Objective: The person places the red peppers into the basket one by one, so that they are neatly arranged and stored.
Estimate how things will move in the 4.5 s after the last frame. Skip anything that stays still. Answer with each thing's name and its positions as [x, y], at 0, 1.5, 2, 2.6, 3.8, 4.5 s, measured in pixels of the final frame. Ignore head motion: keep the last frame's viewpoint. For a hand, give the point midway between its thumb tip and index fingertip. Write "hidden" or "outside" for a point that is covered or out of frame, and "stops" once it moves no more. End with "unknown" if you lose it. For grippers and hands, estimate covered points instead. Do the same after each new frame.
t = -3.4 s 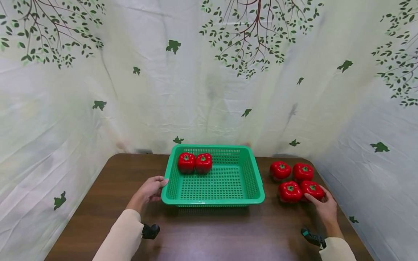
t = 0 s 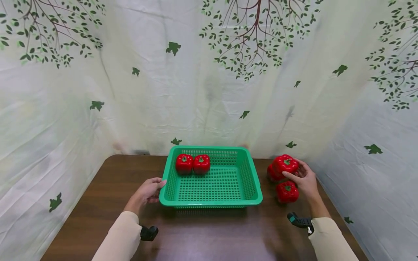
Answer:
red bell pepper: [285, 167] [248, 161] [236, 162] [226, 161] [220, 165] [218, 166]
right hand: [284, 164] [247, 158] [235, 159] [224, 159] [217, 162] [213, 162]

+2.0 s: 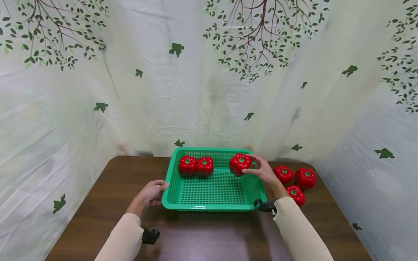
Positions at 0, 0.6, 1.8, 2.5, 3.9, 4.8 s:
red bell pepper: [240, 165] [230, 164] [224, 167] stops
right hand: [239, 162] [228, 161] [220, 164] [217, 164] [222, 160] [241, 162]

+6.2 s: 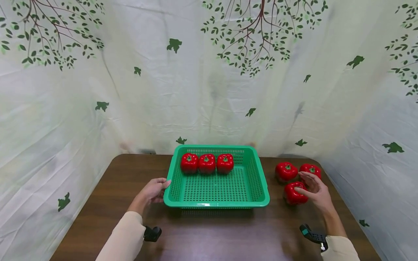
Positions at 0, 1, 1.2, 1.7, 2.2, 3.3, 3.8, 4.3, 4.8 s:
red bell pepper: [295, 194] [296, 193] [297, 193] [298, 193] [296, 193] [292, 173] [280, 169] [265, 168] [252, 169]
right hand: [293, 180] [290, 188] [290, 188] [291, 188] [292, 189] [290, 169] [278, 166] [262, 164] [248, 165]

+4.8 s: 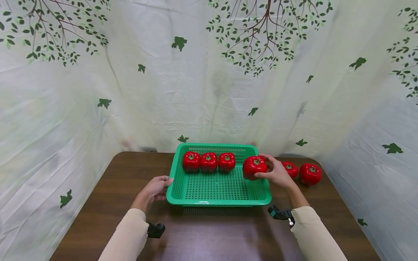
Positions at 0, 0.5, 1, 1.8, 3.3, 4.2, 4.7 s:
red bell pepper: [255, 167] [243, 168] [233, 169] [221, 170] [193, 176] [188, 178] [188, 178]
right hand: [251, 164] [238, 165] [228, 165] [216, 166] [187, 173] [183, 175] [183, 175]

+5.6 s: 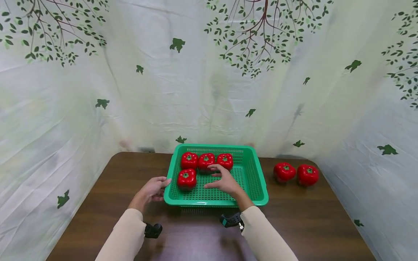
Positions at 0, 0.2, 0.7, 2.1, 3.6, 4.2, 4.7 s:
right hand: [200, 176] [207, 177] [223, 178] [285, 171] [302, 170] [303, 172] [306, 174]

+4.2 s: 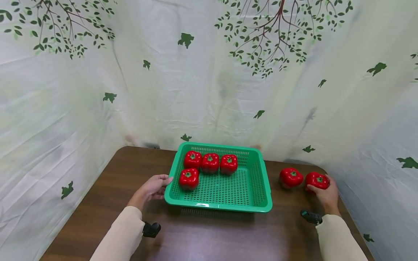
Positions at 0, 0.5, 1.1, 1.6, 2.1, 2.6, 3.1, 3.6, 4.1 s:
red bell pepper: [317, 182] [320, 184] [323, 189] [318, 192] [311, 187] [303, 183] [293, 181] [284, 179] [273, 176]
right hand: [313, 180] [316, 182] [319, 184] [314, 185] [306, 181] [299, 177] [287, 174] [278, 172] [267, 169]

